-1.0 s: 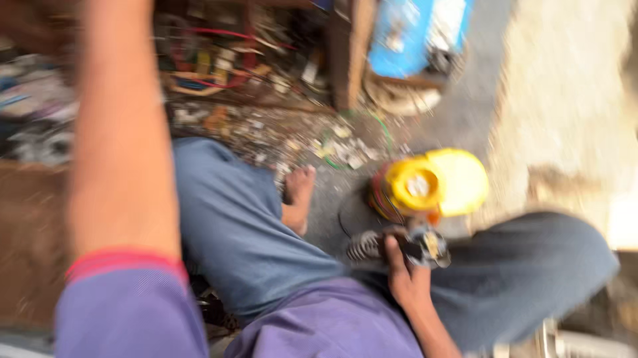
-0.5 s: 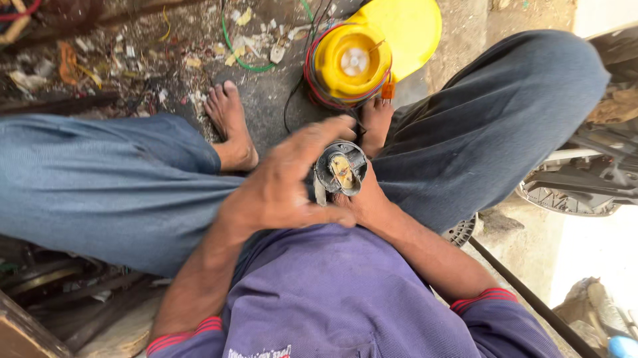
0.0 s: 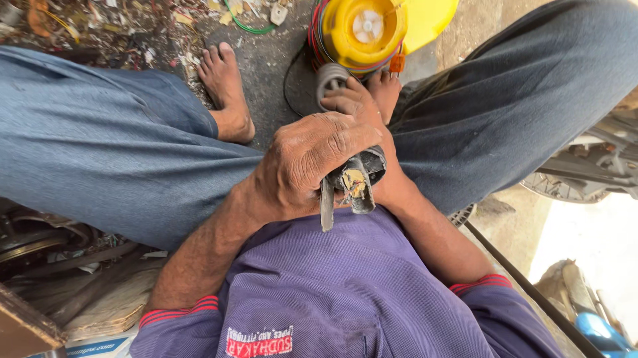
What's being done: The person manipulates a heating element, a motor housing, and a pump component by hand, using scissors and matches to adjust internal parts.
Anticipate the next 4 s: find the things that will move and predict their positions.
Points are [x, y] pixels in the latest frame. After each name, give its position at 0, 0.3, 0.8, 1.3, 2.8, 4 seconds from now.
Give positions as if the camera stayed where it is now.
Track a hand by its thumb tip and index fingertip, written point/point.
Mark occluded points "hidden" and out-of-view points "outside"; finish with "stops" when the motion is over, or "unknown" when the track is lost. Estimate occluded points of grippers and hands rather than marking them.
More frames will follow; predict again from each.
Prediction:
coiled heating element with black plastic housing: [351, 167] [334, 162] [332, 158] [326, 152] [325, 165] [308, 166]
left hand: [364, 196]/[369, 136] [346, 194]/[354, 124] [341, 167]/[346, 115] [333, 177]/[338, 115] [343, 189]/[346, 129] [339, 171]/[339, 125]
right hand: [323, 157]/[331, 105] [373, 152]/[376, 119] [341, 182]/[347, 162] [395, 199]/[403, 168] [379, 205]/[373, 177] [337, 190]/[315, 166]

